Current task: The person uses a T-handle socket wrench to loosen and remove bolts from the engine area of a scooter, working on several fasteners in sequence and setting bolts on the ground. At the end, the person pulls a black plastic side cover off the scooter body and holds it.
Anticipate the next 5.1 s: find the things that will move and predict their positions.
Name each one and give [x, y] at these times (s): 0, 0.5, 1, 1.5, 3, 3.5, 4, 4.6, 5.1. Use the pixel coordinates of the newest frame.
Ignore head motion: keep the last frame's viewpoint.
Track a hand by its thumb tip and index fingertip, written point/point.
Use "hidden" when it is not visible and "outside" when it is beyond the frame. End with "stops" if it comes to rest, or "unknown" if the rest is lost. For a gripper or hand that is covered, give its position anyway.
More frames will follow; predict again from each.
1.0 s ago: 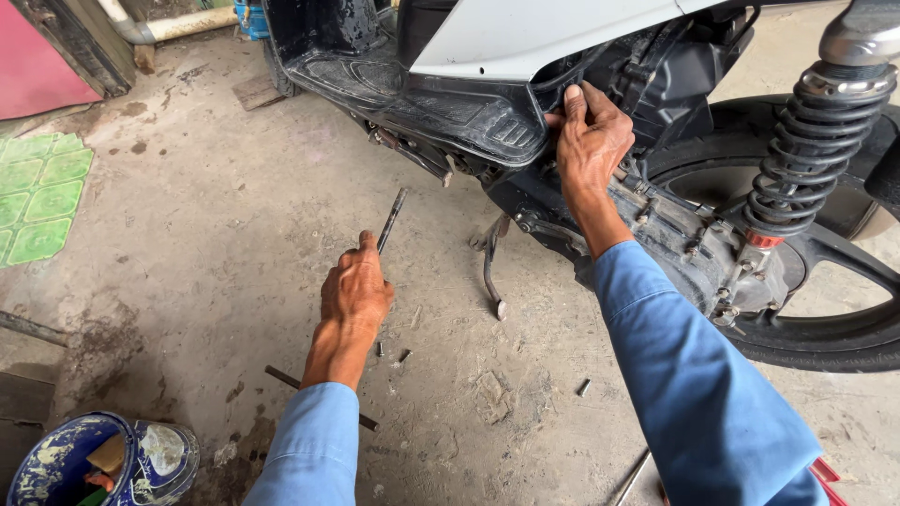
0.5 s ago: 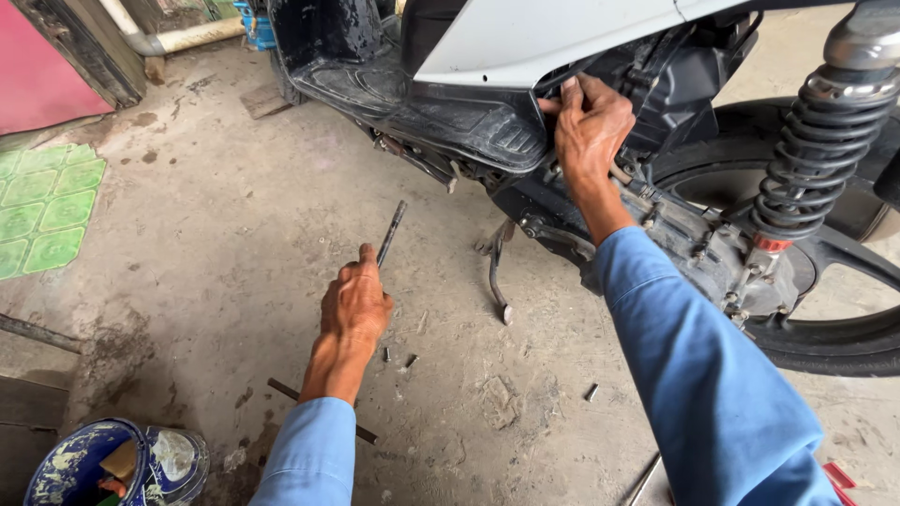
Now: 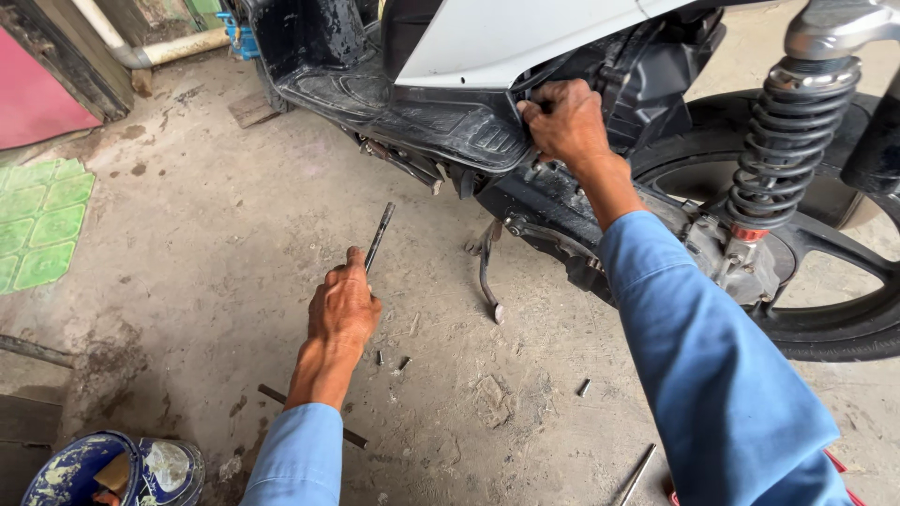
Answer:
black plastic side cover: [540, 96] [537, 107] [538, 110] [545, 102] [561, 87] [558, 87] [572, 93] [609, 85] [633, 150]
right hand: [524, 104]/[532, 104] [551, 92]/[555, 87] [549, 97]/[554, 91] [557, 121]/[563, 126] [563, 88]/[570, 99] [567, 80]/[577, 84] [560, 110]/[581, 121] [636, 107]/[656, 115] [685, 172]/[706, 180]

